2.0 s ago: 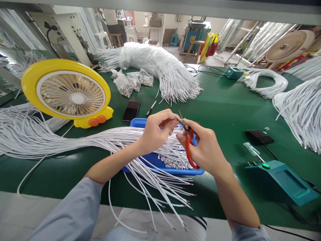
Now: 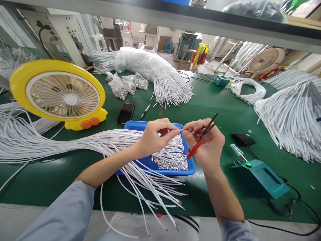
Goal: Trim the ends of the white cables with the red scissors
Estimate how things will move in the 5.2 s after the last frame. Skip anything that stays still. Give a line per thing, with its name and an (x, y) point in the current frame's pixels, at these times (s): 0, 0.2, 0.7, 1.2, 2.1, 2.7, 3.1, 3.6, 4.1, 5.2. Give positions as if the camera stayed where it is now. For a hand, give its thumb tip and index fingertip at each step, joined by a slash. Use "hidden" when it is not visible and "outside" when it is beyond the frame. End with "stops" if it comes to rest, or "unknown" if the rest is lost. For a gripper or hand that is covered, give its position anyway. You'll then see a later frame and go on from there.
red-handled scissors: (200, 138) (202, 141) (194, 156) (218, 141) (305, 184) (216, 128) (202, 130) (200, 134) (184, 135) (173, 134)
short white cable piece: (180, 131) (171, 123) (174, 143) hidden hidden hidden hidden hidden hidden hidden
short white cable piece: hidden hidden hidden hidden hidden (175, 128) (173, 132) (177, 133) (167, 130) (161, 122)
left hand: (181, 132)/(178, 135) (173, 126)/(172, 129) (177, 146)/(179, 147) (192, 226)/(189, 219) (162, 152)/(168, 153) (178, 131)/(177, 134) (177, 135)/(175, 137) (181, 134)/(176, 135) (167, 131)/(167, 132) (164, 125)/(162, 129)
right hand: (181, 133)/(194, 133) (182, 133)/(193, 131) (185, 154)/(191, 155) (209, 133)/(211, 127) unknown

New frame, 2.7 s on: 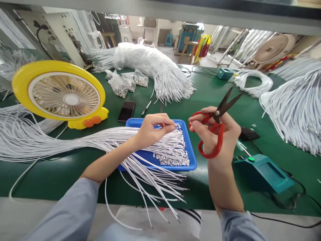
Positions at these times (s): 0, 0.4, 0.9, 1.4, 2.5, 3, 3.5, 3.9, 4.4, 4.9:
red-handled scissors: (216, 124) (202, 126) (199, 130) (183, 132) (173, 131) (171, 132) (172, 133) (189, 126) (184, 132) (178, 135)
short white cable piece: (175, 125) (173, 129) (177, 129) (167, 127) (160, 120) (160, 121) (161, 122) (165, 124) (168, 128) (166, 128)
left hand: (177, 128)/(177, 131) (176, 132)/(175, 134) (180, 131)/(175, 132) (167, 128)/(166, 129) (163, 122)/(162, 127) (163, 124)/(164, 127) (165, 124)/(164, 128) (168, 129)/(167, 128) (170, 132)/(168, 132) (172, 128)/(165, 129)
right hand: (192, 121)/(201, 113) (181, 125)/(187, 115) (177, 131)/(186, 118) (168, 131)/(173, 120) (164, 130)/(165, 122) (163, 133)/(162, 124) (163, 133)/(162, 124) (174, 124)/(180, 116) (168, 129)/(174, 121) (167, 131)/(170, 124)

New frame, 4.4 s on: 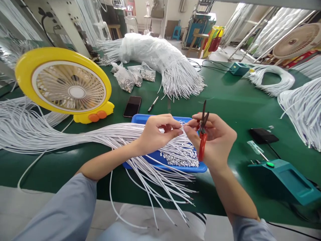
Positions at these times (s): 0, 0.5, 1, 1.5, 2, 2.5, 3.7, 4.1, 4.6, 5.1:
red-handled scissors: (203, 133) (195, 136) (205, 127) (209, 131) (200, 117) (204, 114) (211, 108) (220, 109) (223, 130) (213, 139)
short white cable piece: (183, 127) (180, 127) (183, 124) (180, 123) (192, 152) hidden hidden hidden hidden hidden
short white cable piece: hidden hidden hidden hidden hidden hidden (197, 159) (201, 188) (177, 140) (181, 139)
left hand: (186, 132)/(183, 131) (188, 127)/(178, 128) (185, 126)/(183, 133) (181, 124)/(178, 124) (190, 159)/(192, 157) (192, 221)/(187, 207) (188, 160)/(186, 162) (205, 196)/(205, 195) (182, 137)/(186, 134) (191, 145)/(183, 140)
right hand: (183, 128)/(191, 119) (181, 131)/(186, 122) (184, 126)/(193, 114) (188, 129)/(195, 116) (195, 119)/(195, 114) (198, 114)/(199, 109) (201, 106)/(206, 104) (206, 110)/(210, 104) (202, 123)/(206, 118) (190, 134)/(201, 121)

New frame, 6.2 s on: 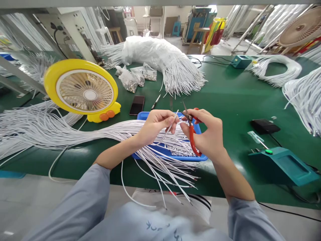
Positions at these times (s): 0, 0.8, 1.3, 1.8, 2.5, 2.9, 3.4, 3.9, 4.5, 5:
red-handled scissors: (191, 127) (188, 129) (188, 130) (193, 127) (205, 130) (203, 128) (197, 133) (204, 123) (202, 125) (203, 122)
short white cable piece: (172, 122) (174, 122) (175, 123) (170, 117) (184, 127) (183, 126) (181, 126) (177, 128) (181, 127) (176, 128)
left hand: (178, 116)/(178, 123) (178, 118)/(177, 126) (180, 121)/(179, 128) (175, 114)/(177, 122) (191, 134)/(186, 133) (187, 131)/(185, 130) (186, 128)/(181, 129) (187, 124)/(182, 133) (190, 133)/(184, 130) (187, 126)/(180, 130)
right hand: (182, 124)/(181, 115) (181, 128)/(179, 120) (181, 129)/(178, 121) (183, 127)/(182, 121) (184, 128)/(190, 117) (185, 127)/(190, 116) (185, 129)/(189, 119) (186, 122)/(191, 112) (183, 124)/(190, 114) (190, 121)/(192, 113)

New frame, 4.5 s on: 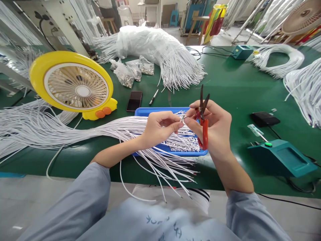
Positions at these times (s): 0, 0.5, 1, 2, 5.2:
red-handled scissors: (203, 119) (203, 116) (196, 110) (214, 118) hidden
short white cable piece: (180, 123) (174, 124) (174, 125) (180, 133) hidden
left hand: (189, 128)/(183, 126) (186, 121)/(179, 125) (181, 118)/(180, 126) (185, 135)/(191, 135) unknown
right hand: (182, 119)/(190, 108) (190, 116)/(191, 107) (190, 111)/(188, 105) (193, 115)/(201, 107) unknown

